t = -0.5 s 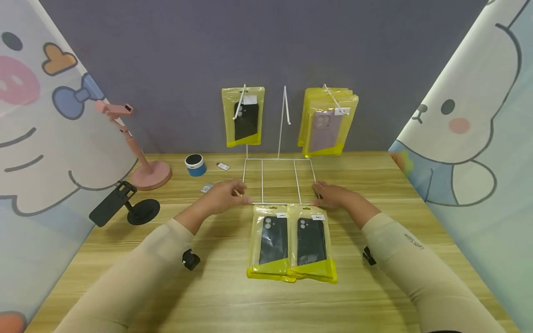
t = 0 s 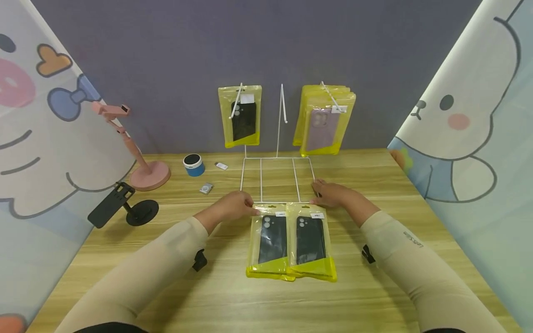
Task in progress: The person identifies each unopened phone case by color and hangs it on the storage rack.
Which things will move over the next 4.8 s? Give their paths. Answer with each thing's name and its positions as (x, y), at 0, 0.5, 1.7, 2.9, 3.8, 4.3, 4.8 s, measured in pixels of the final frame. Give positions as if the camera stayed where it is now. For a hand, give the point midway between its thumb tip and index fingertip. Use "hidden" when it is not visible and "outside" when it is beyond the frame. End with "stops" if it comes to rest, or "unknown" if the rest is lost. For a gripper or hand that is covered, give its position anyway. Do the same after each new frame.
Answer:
black phone cases in yellow packaging: (270, 240) (270, 236) (233, 168) (240, 125) (240, 119) stops
left hand: (254, 214) (252, 207) (207, 136) (219, 97) (221, 155) (286, 210) (292, 214)

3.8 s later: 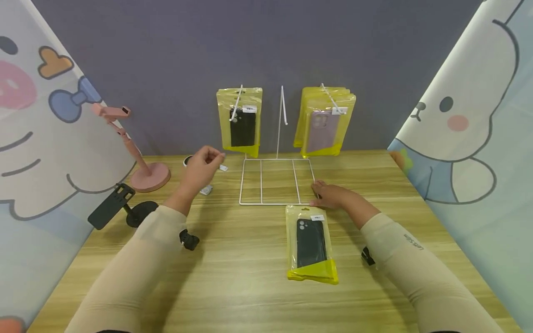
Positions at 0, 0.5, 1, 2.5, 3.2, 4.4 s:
black phone cases in yellow packaging: (311, 243) (311, 243) (311, 244) (263, 196) (238, 152) (242, 132)
left hand: (222, 156) (286, 212) (292, 215) (239, 172) (206, 123) (217, 106)

